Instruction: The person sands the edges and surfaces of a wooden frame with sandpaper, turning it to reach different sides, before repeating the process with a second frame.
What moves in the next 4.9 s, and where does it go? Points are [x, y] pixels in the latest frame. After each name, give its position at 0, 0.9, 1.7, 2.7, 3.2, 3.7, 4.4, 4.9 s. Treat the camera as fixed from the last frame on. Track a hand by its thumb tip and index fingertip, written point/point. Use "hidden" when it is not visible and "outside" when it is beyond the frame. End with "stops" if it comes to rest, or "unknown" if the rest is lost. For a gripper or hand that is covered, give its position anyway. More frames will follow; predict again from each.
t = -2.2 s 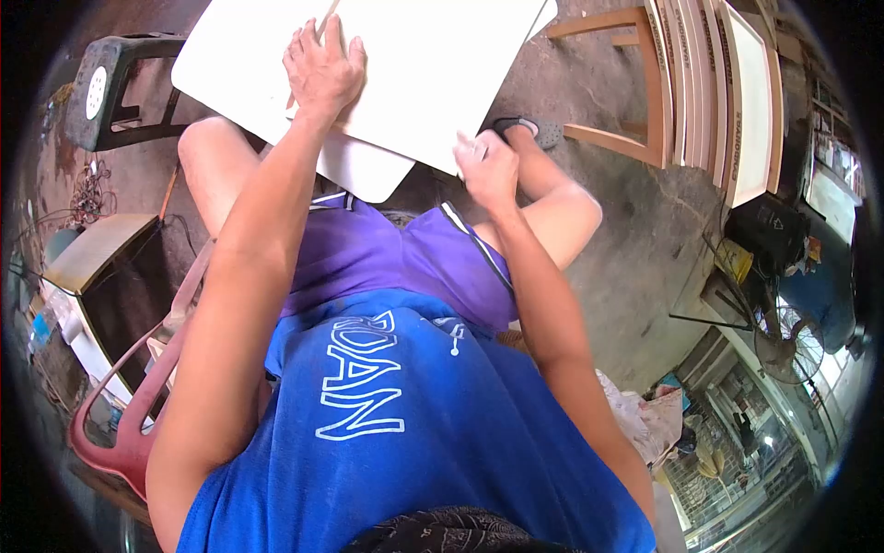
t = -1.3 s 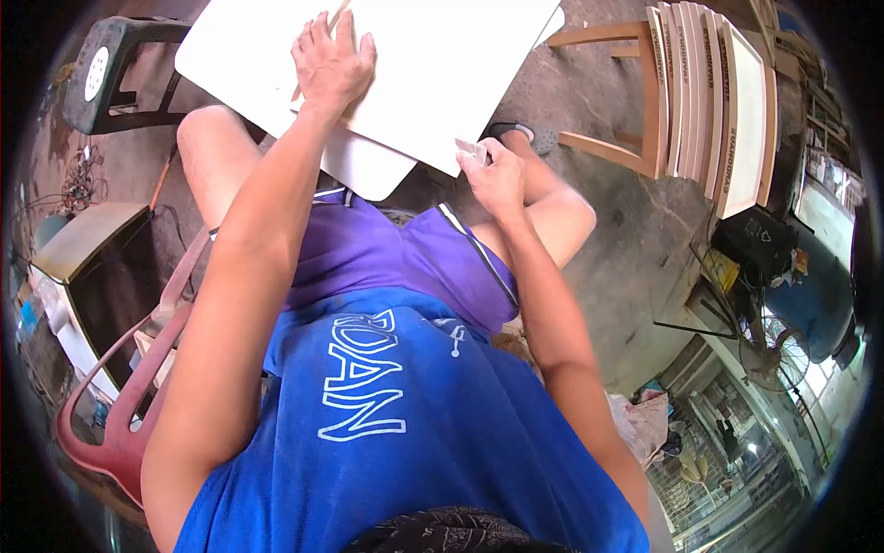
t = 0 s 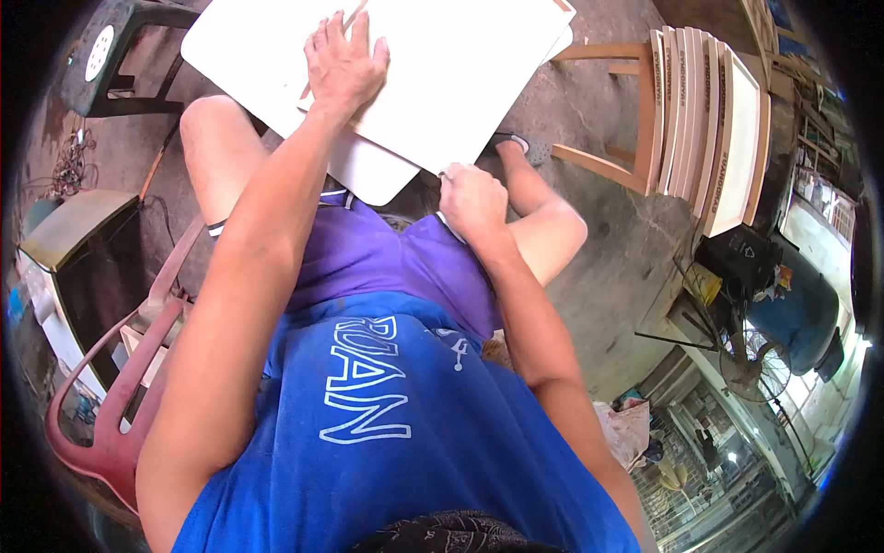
wooden frame with pale panel: [439, 62] [436, 61] [445, 49] [445, 37] [445, 31] [443, 33] [445, 34] [446, 50]
right hand: [450, 181]/[452, 179] [439, 177]/[446, 184] [437, 184]/[440, 188] [440, 195]/[446, 194] [438, 195]/[444, 195] [441, 190]/[446, 191] [442, 194]/[449, 192] [457, 206]/[458, 204]

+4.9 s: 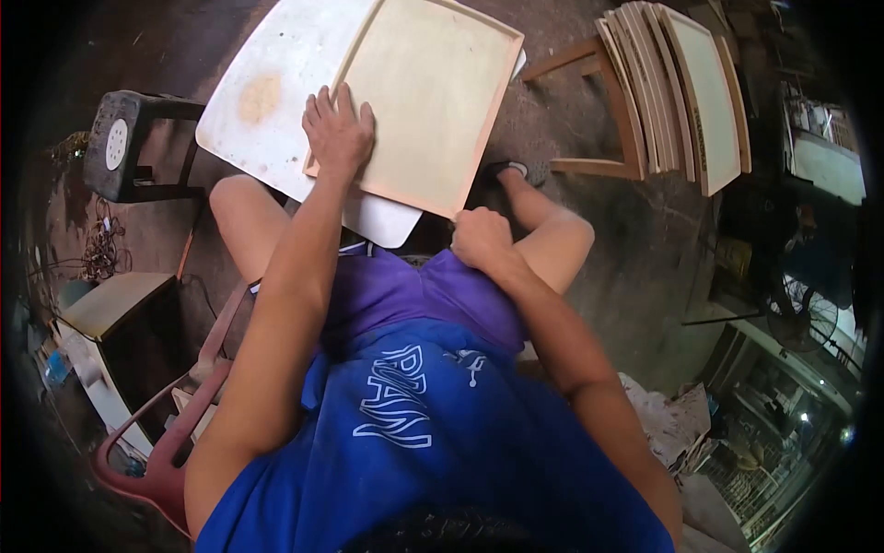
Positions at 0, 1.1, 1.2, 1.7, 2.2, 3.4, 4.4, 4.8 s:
wooden frame with pale panel: [418, 100] [426, 103] [427, 99] [431, 95] [453, 101] stops
folded sandpaper disc: hidden [478, 166] [479, 156] [496, 114] [512, 124] [533, 93] [556, 76] [554, 78]
left hand: [365, 108]/[343, 85] [366, 109]/[345, 86] [366, 108]/[345, 83] [369, 109]/[352, 83] [447, 86]/[427, 54] [444, 86]/[420, 53] [440, 88]/[419, 54] unknown
right hand: [462, 232]/[464, 231] [452, 177]/[491, 161] [446, 168]/[492, 156] [462, 120]/[510, 113] [476, 128]/[523, 124] [502, 96]/[541, 94] [552, 70]/[559, 71] [548, 67]/[544, 76]

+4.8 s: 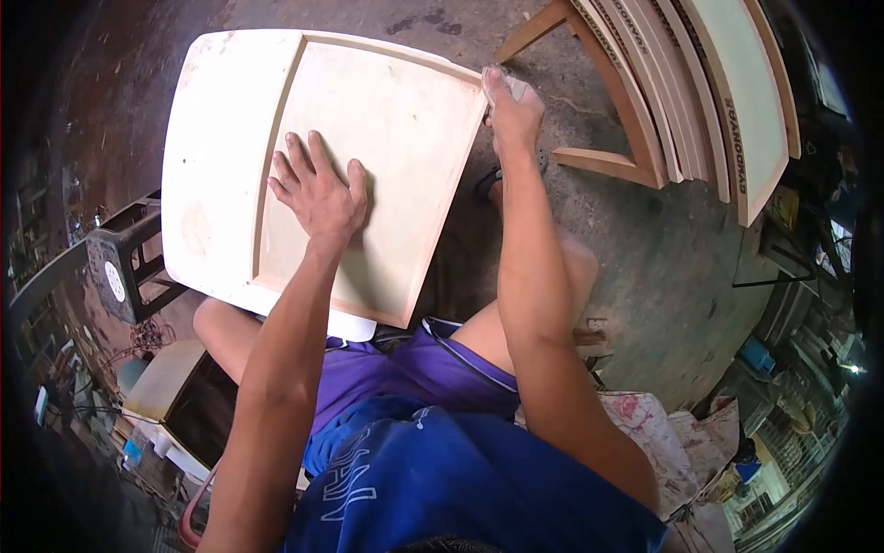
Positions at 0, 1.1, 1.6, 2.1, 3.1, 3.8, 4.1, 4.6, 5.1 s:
wooden frame with pale panel: [371, 172] [369, 173] [360, 173] [368, 185] [339, 194] [300, 216] [342, 193] [339, 188] [329, 195]
folded sandpaper disc: [506, 86] [499, 82] [512, 191] [554, 166] [453, 180] [473, 206] [457, 224] [462, 223] [424, 232]
right hand: [490, 73]/[492, 84] [496, 73]/[490, 80] [508, 181]/[500, 183] [556, 166]/[543, 159] [448, 191]/[454, 167] [493, 195]/[476, 195] [445, 220]/[431, 222] [477, 220]/[456, 214] [423, 215]/[432, 204]

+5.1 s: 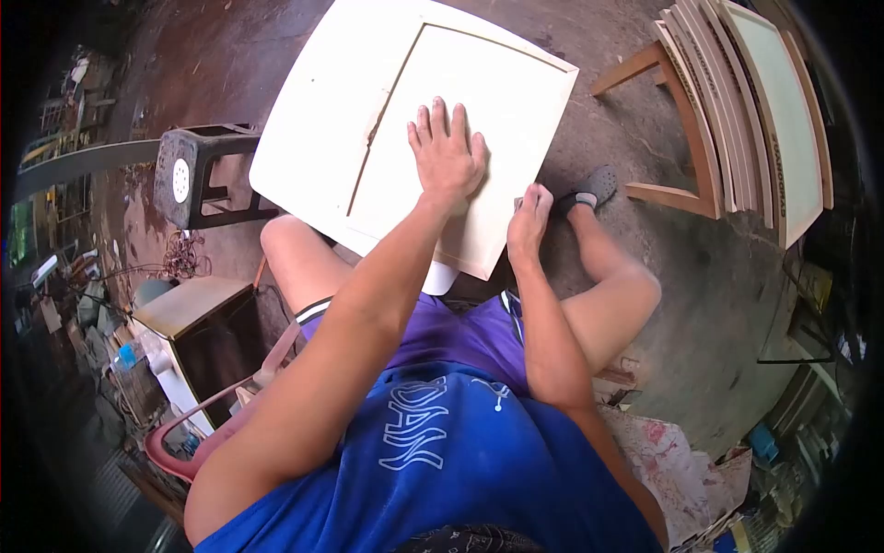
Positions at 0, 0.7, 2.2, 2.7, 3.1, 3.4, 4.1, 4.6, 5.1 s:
wooden frame with pale panel: [456, 141] [462, 141] [467, 136] [468, 134] stops
folded sandpaper disc: [522, 203] hidden hidden hidden [566, 72] [578, 71] [586, 75] [571, 68] [562, 83]
right hand: [528, 186]/[532, 183] [474, 245]/[525, 230] [478, 244]/[527, 229] [530, 102]/[581, 95] [548, 79]/[588, 74] [548, 95]/[573, 87] [578, 75]/[582, 80] [562, 75]/[574, 70] [559, 95]/[572, 82]

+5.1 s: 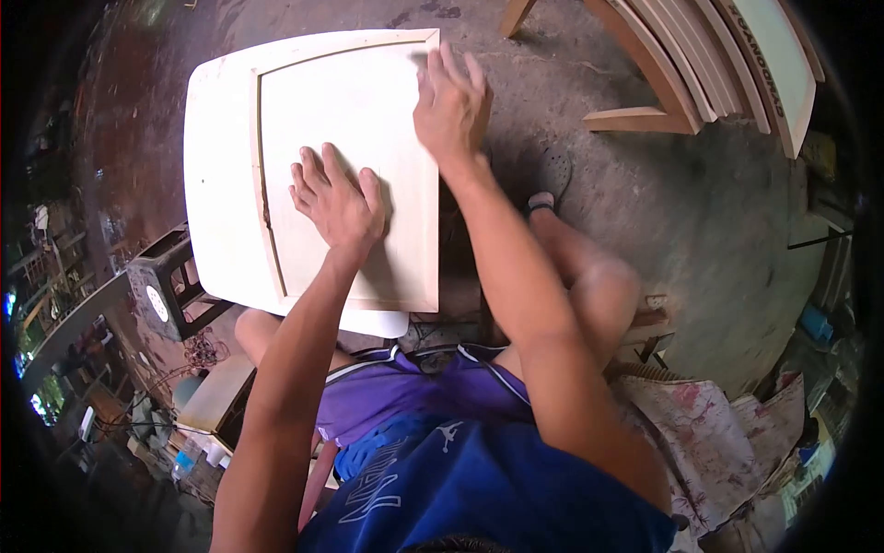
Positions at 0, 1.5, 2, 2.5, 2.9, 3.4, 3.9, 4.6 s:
wooden frame with pale panel: [348, 166] [355, 147] [349, 191] [338, 188] [337, 190] [337, 188] [338, 186] [341, 181]
folded sandpaper disc: [420, 59] [526, 122] [520, 217] [511, 215] [445, 248] [441, 252] [440, 252] [445, 166]
left hand: [363, 173]/[325, 146] [365, 176]/[328, 144] [439, 199]/[418, 148] [314, 277]/[330, 262] [393, 179]/[363, 147] [397, 180]/[359, 146] stops
right hand: [423, 76]/[434, 52] [523, 122]/[529, 128] [519, 213]/[530, 201] [523, 211]/[510, 211] [446, 248]/[465, 224] [440, 245]/[475, 217] [443, 244]/[473, 221] [452, 158]/[473, 141]

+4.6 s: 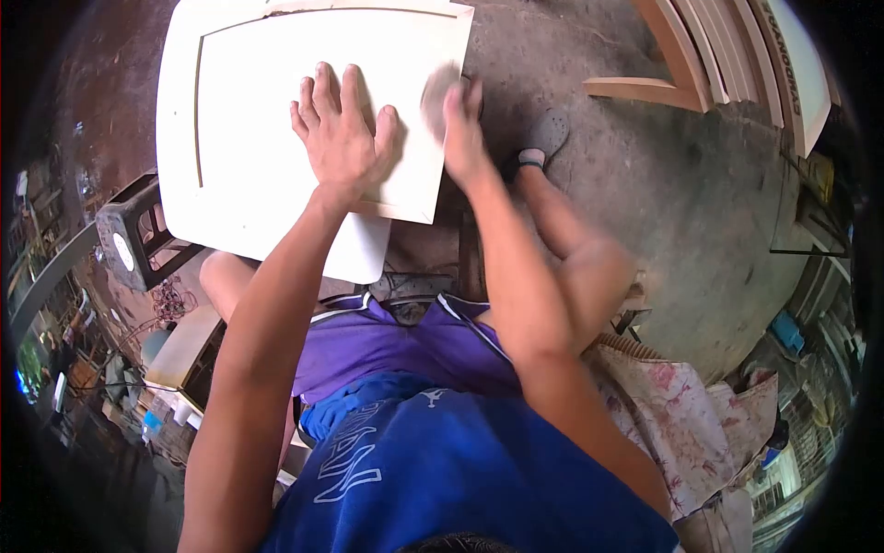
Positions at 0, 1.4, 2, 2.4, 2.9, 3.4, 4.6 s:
wooden frame with pale panel: [325, 105] [325, 103] hidden hidden hidden [326, 101] [317, 88]
folded sandpaper disc: [441, 100] [462, 29] [453, 31] [454, 55] [462, 26] [463, 34] [427, 162]
right hand: [452, 88]/[472, 80] [464, 31]/[483, 24] [417, 57]/[472, 20] [419, 78]/[473, 39] [431, 41]/[483, 12] [429, 48]/[481, 18] [406, 184]/[448, 139]

